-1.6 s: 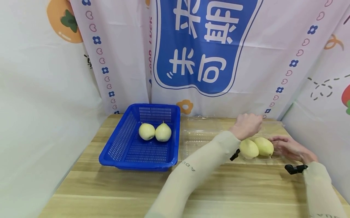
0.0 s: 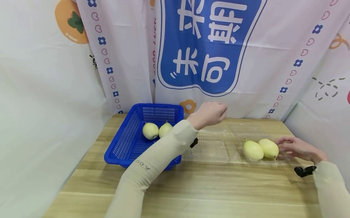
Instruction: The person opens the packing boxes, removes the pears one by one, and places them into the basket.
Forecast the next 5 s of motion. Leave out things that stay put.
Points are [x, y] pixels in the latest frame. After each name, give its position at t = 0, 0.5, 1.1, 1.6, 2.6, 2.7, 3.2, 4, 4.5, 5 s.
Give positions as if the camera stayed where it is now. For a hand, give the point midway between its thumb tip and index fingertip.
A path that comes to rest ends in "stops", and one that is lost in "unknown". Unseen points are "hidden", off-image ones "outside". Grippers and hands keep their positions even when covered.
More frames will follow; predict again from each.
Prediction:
pale yellow pear: [253, 151] [253, 151] [253, 151] [253, 151] [253, 151] [253, 151] [251, 151] [251, 152] [251, 152] [254, 141]
left hand: [217, 114] [206, 121] [180, 120] [153, 122] [124, 124] [124, 123] [124, 120] [124, 124] unknown
right hand: [271, 145] [274, 142] [270, 133] [256, 133] [240, 142] [239, 144] [237, 144] [236, 143] [236, 143] [240, 130]

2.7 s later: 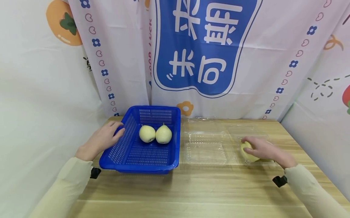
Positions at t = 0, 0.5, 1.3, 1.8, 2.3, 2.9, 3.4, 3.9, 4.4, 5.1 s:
pale yellow pear: [249, 153] [249, 153] [249, 153] [249, 153] [251, 143] [232, 126] [201, 120] [178, 123] [154, 130] [142, 146]
right hand: [237, 145] [235, 146] [234, 144] [234, 144] [238, 132] [216, 120] [186, 117] [161, 117] [140, 125] [127, 144]

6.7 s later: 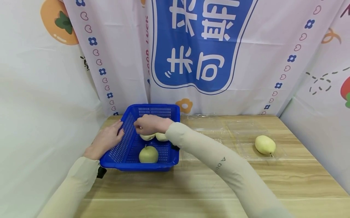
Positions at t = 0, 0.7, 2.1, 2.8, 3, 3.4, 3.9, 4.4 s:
right hand: [134, 132] [159, 120] [227, 127] [249, 135] [252, 137] [250, 139] [244, 143] [243, 143]

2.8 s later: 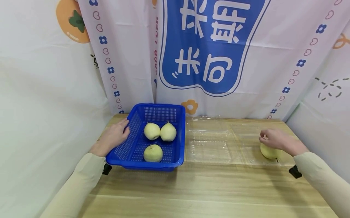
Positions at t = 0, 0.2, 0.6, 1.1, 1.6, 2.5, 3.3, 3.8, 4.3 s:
pale yellow pear: [270, 150] [270, 150] [270, 150] [267, 152] [266, 152] [252, 131] [211, 124] [191, 122] [172, 127]
right hand: [255, 138] [257, 140] [256, 142] [249, 146] [249, 146] [235, 126] [194, 120] [175, 117] [158, 123]

